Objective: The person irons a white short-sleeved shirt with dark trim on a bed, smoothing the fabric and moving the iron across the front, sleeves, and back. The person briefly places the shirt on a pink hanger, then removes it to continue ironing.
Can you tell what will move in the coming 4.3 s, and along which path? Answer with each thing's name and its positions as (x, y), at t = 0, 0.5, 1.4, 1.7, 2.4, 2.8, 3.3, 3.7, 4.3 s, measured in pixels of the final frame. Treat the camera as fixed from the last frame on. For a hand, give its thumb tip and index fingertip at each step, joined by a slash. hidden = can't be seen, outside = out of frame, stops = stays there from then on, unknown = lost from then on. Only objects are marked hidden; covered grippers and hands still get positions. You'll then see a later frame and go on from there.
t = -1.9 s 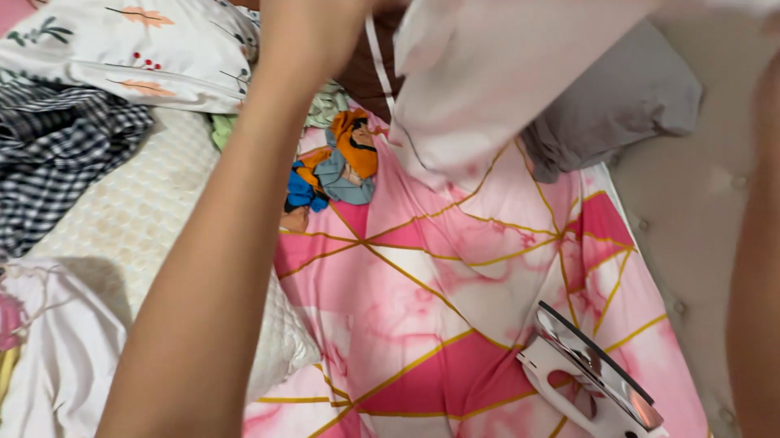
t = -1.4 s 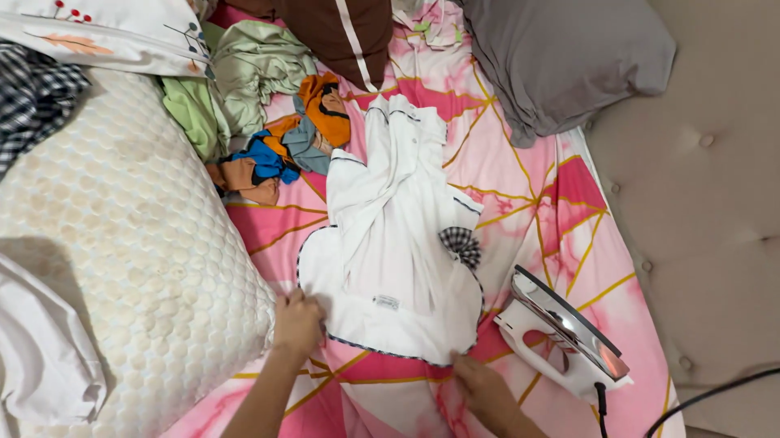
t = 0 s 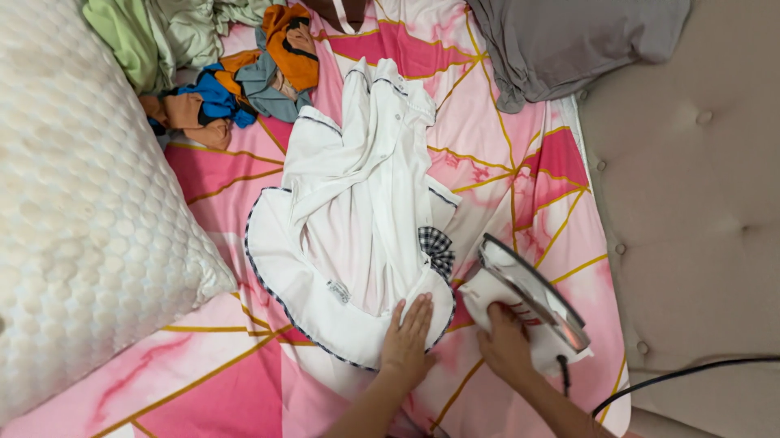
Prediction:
white shirt with dark trim: (356, 217) (366, 210) (362, 205) (359, 209) (360, 214) (356, 202) (355, 194) (350, 206) (377, 212)
white corded iron: (526, 304) (491, 300) (394, 351) (445, 314) (444, 316) (443, 312) (447, 303) (452, 317) (489, 347)
left hand: (436, 357)/(431, 305) (339, 295)/(304, 282) (298, 295)/(298, 286) (297, 292)/(300, 283) (313, 287)/(313, 286) (389, 242)/(399, 222) (419, 232)/(416, 228) (410, 229)/(417, 215) (351, 348)/(339, 324)
right hand: (480, 328)/(488, 309) (501, 301)/(511, 276) (394, 382)/(418, 348) (446, 330)/(445, 308) (439, 353)/(456, 322) (428, 372)/(450, 341) (437, 366)/(456, 335) (442, 360)/(457, 325) (470, 317)/(472, 284)

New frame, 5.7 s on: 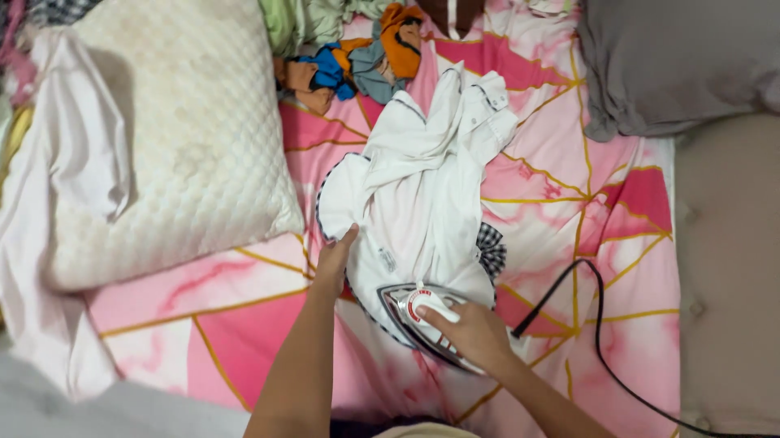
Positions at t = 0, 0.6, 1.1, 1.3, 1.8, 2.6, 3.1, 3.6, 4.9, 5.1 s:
white shirt with dark trim: (420, 201) (435, 186) (434, 186) (427, 181) (431, 184) (424, 185) (427, 190) (421, 185) (424, 189) (424, 176)
white corded iron: (439, 326) (363, 260) (352, 253) (344, 246) (409, 297) (391, 288) (364, 265) (382, 284) (575, 249) (575, 249)
left hand: (357, 227)/(347, 237) (350, 177)/(361, 156) (354, 174)/(360, 159) (357, 161)/(367, 147) (366, 201)/(345, 202) (356, 225)/(326, 188) (332, 211)/(330, 185) (334, 220)/(340, 210) (399, 223)/(398, 227) (426, 214)/(431, 218)
right hand: (422, 314)/(445, 337) (390, 255)/(394, 287) (386, 250)/(386, 280) (374, 240)/(376, 267) (434, 304)/(441, 325) (400, 310)/(417, 323) (373, 254)/(384, 286) (380, 299)/(408, 305) (501, 276)/(518, 277) (449, 250)/(402, 304)

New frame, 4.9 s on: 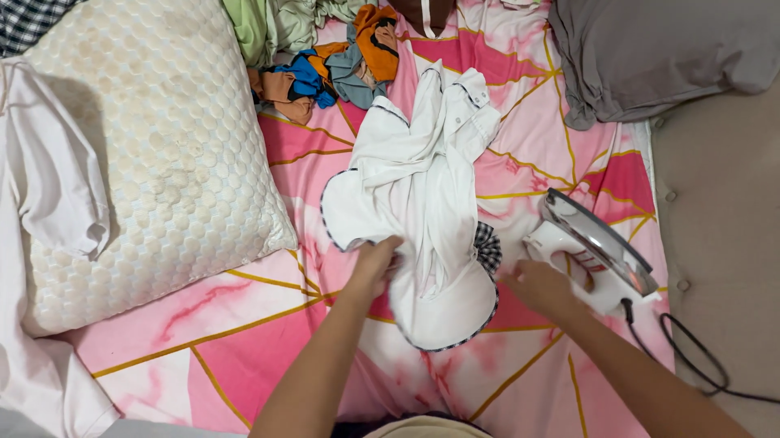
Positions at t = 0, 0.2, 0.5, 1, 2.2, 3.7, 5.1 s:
white shirt with dark trim: (420, 201) (421, 189) (428, 183) (460, 175) (409, 161) stops
white corded iron: (591, 253) (591, 253) (591, 253) (591, 253) (591, 253) (578, 242) (362, 281)
left hand: (399, 238)/(397, 240) (426, 227)/(430, 230) (424, 247)/(433, 242) (430, 208)/(437, 215) (394, 276)/(382, 274) (450, 313)/(459, 292) (342, 222)/(349, 214)
right hand: (504, 280)/(520, 278) (454, 263)/(412, 321) (473, 245)/(464, 243) (534, 169)/(520, 169) (461, 252)/(466, 254) (546, 276)/(567, 256) (398, 278)/(409, 308)

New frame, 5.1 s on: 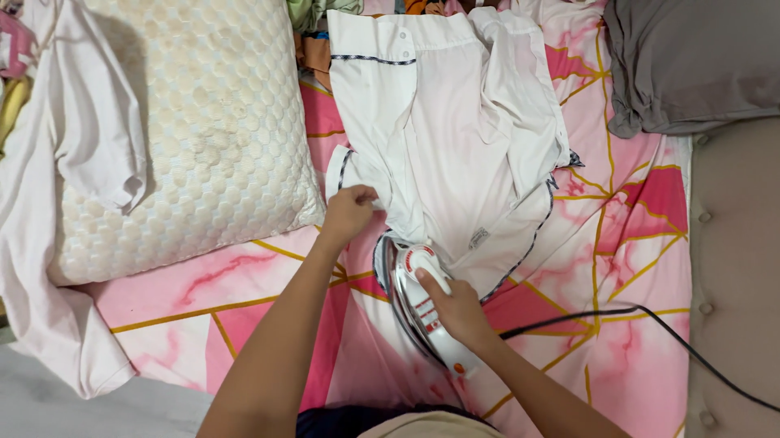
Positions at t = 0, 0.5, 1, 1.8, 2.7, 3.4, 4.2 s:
white shirt with dark trim: (448, 146) (446, 145) (440, 146) (446, 142) (429, 147) (431, 138) (423, 147)
white corded iron: (424, 302) (412, 288) (500, 277) (439, 283) (525, 287) (511, 283) (549, 236)
left hand: (364, 203)/(372, 195) (343, 215)/(352, 203) (374, 254)/(370, 245) (378, 207)/(382, 200) (512, 204)/(525, 189) (511, 188)/(512, 182) (511, 178)/(510, 178)
right hand: (420, 273)/(426, 304) (398, 261)/(417, 286) (501, 285)/(515, 264) (405, 281)/(433, 296) (519, 295)/(500, 320) (495, 303)/(479, 321) (524, 247)/(512, 277)

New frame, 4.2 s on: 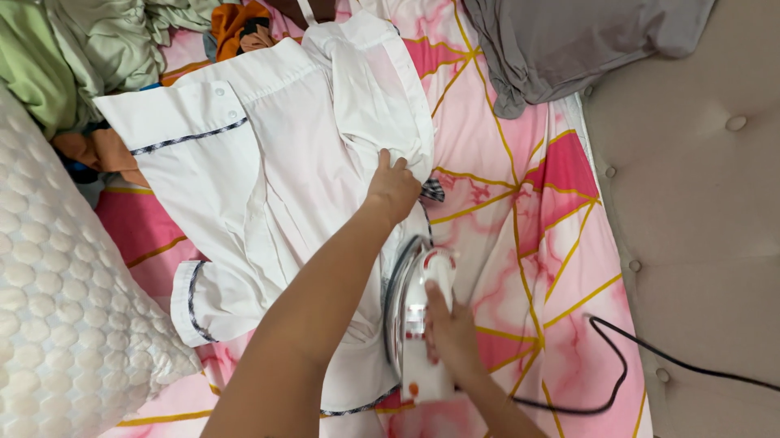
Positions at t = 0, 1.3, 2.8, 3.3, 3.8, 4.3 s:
white shirt with dark trim: (292, 195) (298, 194) (300, 213) (303, 214) (390, 209) (359, 231)
white corded iron: (420, 319) (418, 307) (561, 284) (570, 297) stops
left hand: (405, 194)/(406, 191) (372, 216)/(376, 201) (330, 366)/(341, 337) (343, 348)/(347, 331) (439, 251)/(470, 262) (254, 256)/(425, 250)
right hand: (432, 286)/(431, 325) (427, 265)/(428, 306) (504, 308)/(522, 288) (445, 370)/(451, 356) (455, 324)/(454, 302) (446, 365)/(485, 323)

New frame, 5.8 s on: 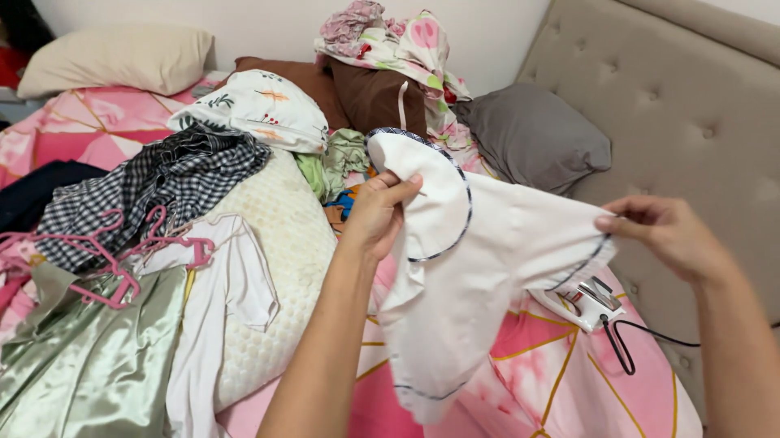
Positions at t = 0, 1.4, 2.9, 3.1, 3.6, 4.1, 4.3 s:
white shirt with dark trim: (469, 262) (434, 263) (419, 302) (421, 303) (424, 298) (433, 305) (432, 301)
white corded iron: (587, 301) (587, 301) (587, 301) (587, 301) (587, 301) (571, 288) (518, 286)
left hand: (418, 175)/(426, 174) (411, 180)/(400, 187) (474, 274)/(476, 265) (481, 288)/(478, 270) (498, 310)/(490, 281) (444, 269)/(449, 252) (442, 256)/(436, 247)
right hand: (607, 224)/(603, 221) (541, 243)/(534, 252) (516, 314)/(509, 326) (520, 303)/(519, 310) (515, 338)/(529, 337) (549, 295)/(570, 296) (521, 280)/(525, 295)

